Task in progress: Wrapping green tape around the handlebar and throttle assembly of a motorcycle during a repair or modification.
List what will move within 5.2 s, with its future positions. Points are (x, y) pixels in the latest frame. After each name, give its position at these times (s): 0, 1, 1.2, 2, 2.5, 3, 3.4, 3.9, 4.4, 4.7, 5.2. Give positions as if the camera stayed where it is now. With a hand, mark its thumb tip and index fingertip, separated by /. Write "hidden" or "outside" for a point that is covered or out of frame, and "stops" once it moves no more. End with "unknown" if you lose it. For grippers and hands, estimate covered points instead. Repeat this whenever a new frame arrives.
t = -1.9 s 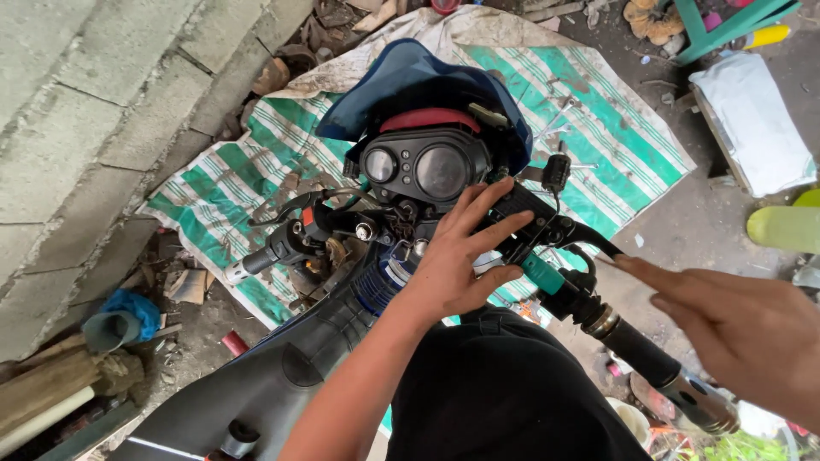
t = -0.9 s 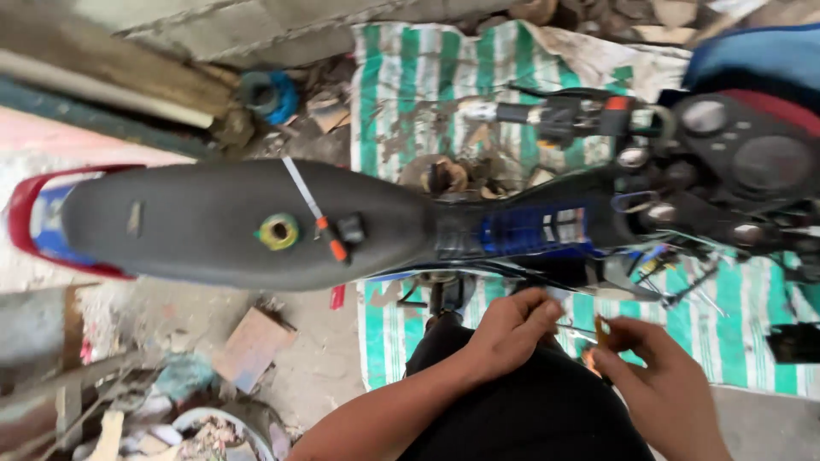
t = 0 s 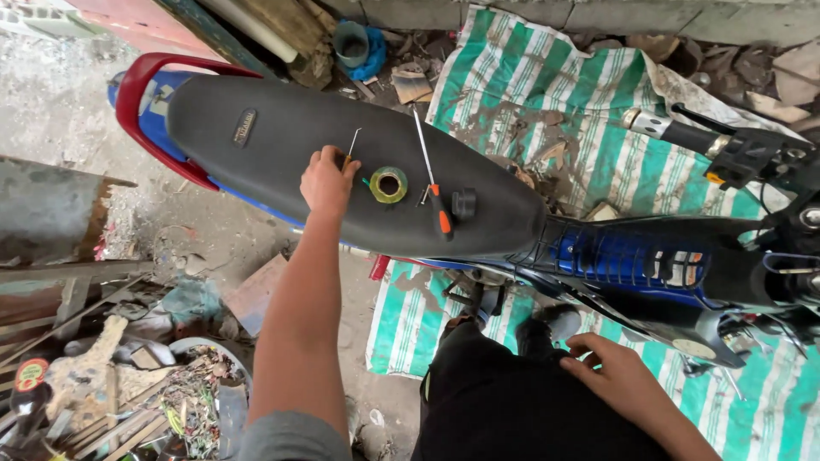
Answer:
small yellow-handled screwdriver: (348, 155) (363, 167) (363, 167) (363, 167) (363, 167) (363, 167) (363, 167) (363, 167) (363, 167) (363, 167) hidden
black plastic switch housing: (464, 204) (464, 204) (464, 204) (464, 204) (457, 205) (517, 212) (687, 319) (798, 446) outside outside outside
left hand: (355, 162)/(339, 157) (343, 220)/(357, 218) (388, 255)/(396, 251) (408, 249)/(414, 248) (405, 244)/(409, 244) (468, 259)/(470, 252) (670, 286)/(683, 273) outside outside outside outside
right hand: (566, 362)/(567, 349) (571, 299)/(553, 285) (503, 257)/(513, 221) outside (458, 237)/(459, 177) (541, 206)/(518, 207) (771, 318)/(696, 330) outside outside outside outside

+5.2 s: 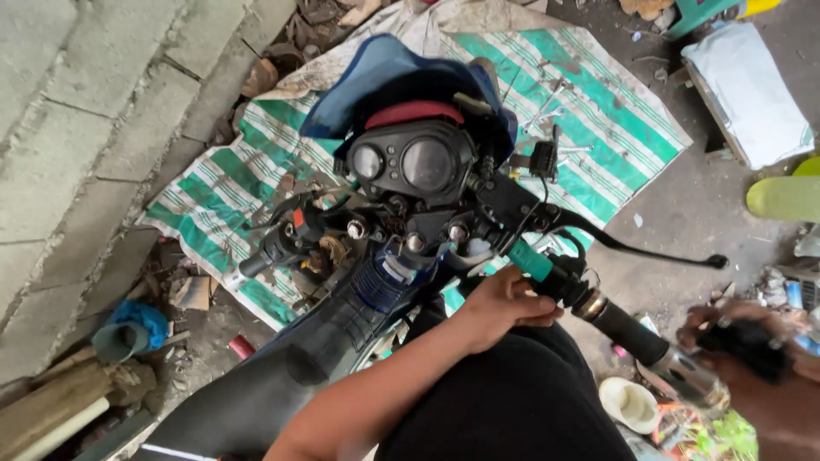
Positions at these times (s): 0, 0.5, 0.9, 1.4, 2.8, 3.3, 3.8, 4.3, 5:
black plastic switch housing: (746, 346) (603, 286) (625, 303) (739, 417) (687, 431) (722, 413) hidden hidden (699, 357)
left hand: (548, 299)/(524, 266) (541, 300)/(534, 306) (532, 294)/(543, 296) (545, 303)/(537, 298) (533, 301)/(532, 285) (535, 304)/(536, 291) (533, 304)/(531, 289) (534, 306)/(495, 287) (536, 300)/(528, 297)
right hand: (707, 363)/(725, 321) (590, 296)/(580, 241) (622, 306)/(601, 283) (688, 419)/(674, 356) (685, 381)/(646, 372) (664, 405)/(664, 346) (650, 386)/(664, 335) (641, 376)/(664, 332) (717, 336)/(639, 335)

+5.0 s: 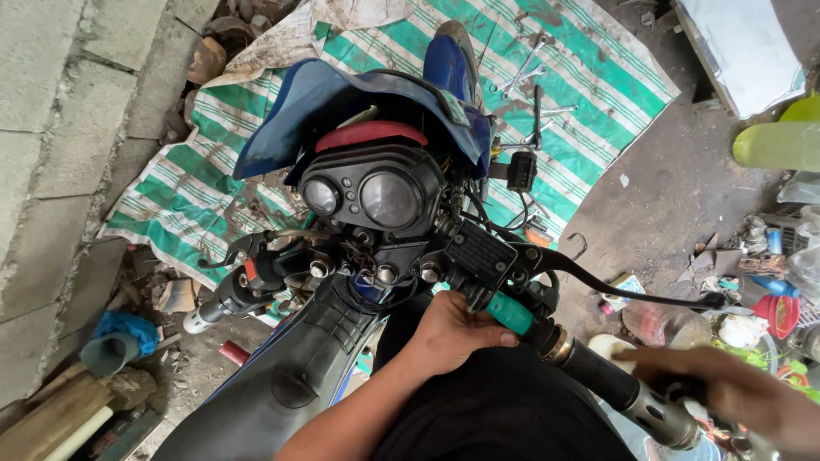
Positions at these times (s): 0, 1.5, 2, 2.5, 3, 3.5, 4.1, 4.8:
left hand: (513, 341)/(505, 335) (512, 338)/(491, 310) (500, 331)/(492, 311) (502, 338)/(484, 311) (510, 357)/(495, 318) (481, 314)/(478, 302) (445, 284)/(439, 260) (474, 239)/(467, 192)
right hand: (704, 381)/(623, 360) (552, 291)/(523, 322) (555, 291)/(510, 300) (557, 288)/(519, 314) (543, 288)/(516, 314) (552, 295)/(522, 312) (549, 310)/(536, 322) (544, 311)/(513, 300)

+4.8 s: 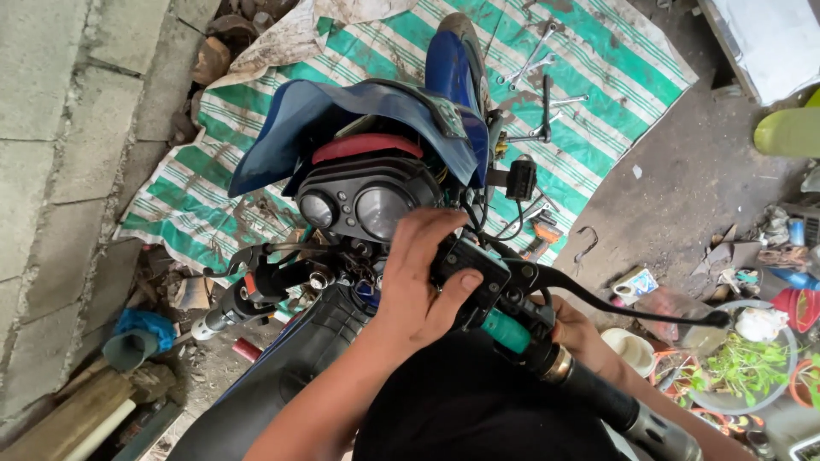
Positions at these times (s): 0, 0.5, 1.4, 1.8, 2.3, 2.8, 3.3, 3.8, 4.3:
black plastic switch housing: hidden hidden (721, 451) (706, 454) (688, 457) (670, 460) outside outside outside
left hand: (471, 271)/(465, 219) (515, 384)/(487, 385) (511, 331)/(475, 320) (512, 334)/(489, 314) (505, 378)/(474, 355) (524, 337)/(489, 322) (520, 334)/(483, 319) (505, 328)/(496, 312) (503, 350)/(472, 325)
right hand: (550, 330)/(518, 315) (559, 325)/(564, 327) (666, 459)/(635, 413) (640, 452)/(646, 402) (649, 439)/(638, 392) (652, 417)/(642, 381) (642, 422)/(651, 368) (654, 403)/(652, 422) (653, 408)/(630, 408)

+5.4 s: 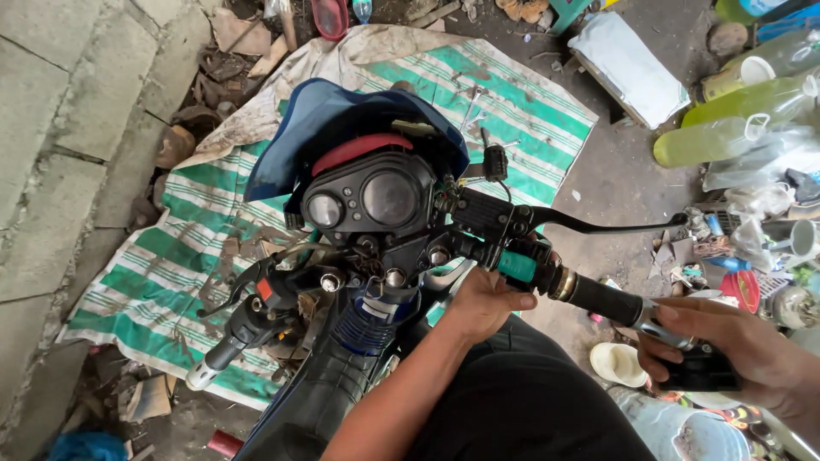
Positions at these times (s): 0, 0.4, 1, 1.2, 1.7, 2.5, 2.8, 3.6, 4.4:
black plastic switch housing: (701, 371) (707, 372) (707, 369) (710, 368) (714, 355) (708, 368) (726, 364) (701, 357) (700, 358)
black and silver throttle grip: (625, 309) (626, 311) (627, 314) (627, 318) (630, 317) (624, 313) (627, 302) (616, 290) (617, 294)
left hand: (532, 302)/(486, 294) (529, 305)/(474, 302) (530, 311)/(490, 291) (530, 311)/(476, 308) (535, 304)/(485, 300) (533, 305)/(489, 296) (530, 302)/(498, 289) (513, 279)/(504, 266) (478, 245)/(503, 250)
right hand: (654, 316)/(674, 348) (653, 312)/(679, 350) (652, 317)/(676, 349) (653, 318)/(621, 333) (655, 309)/(632, 346) (650, 315)/(610, 318) (659, 298)/(625, 336) (654, 288)/(607, 319) (651, 298)/(608, 326)

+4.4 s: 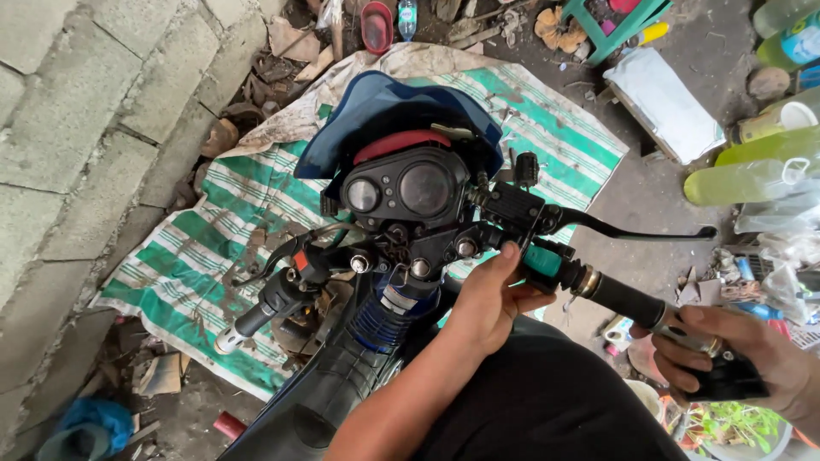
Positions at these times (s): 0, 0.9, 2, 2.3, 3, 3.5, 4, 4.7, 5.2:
black plastic switch housing: (726, 379) (725, 383) (724, 381) (719, 369) stops
left hand: (511, 247)/(534, 256) (523, 243)/(531, 253) (528, 245)/(541, 257) (533, 258)/(538, 267) (511, 241)/(539, 251) (516, 247)/(535, 251) (466, 227)/(548, 260) (462, 236)/(548, 248) (483, 221)/(562, 227)
right hand: (680, 316)/(633, 341) (671, 330)/(673, 354) (669, 335)/(659, 359) (669, 328)/(642, 347) (663, 327)/(649, 353) (655, 328)/(649, 355) (662, 321)/(656, 349) (663, 315)/(652, 346) (664, 322)/(661, 353)

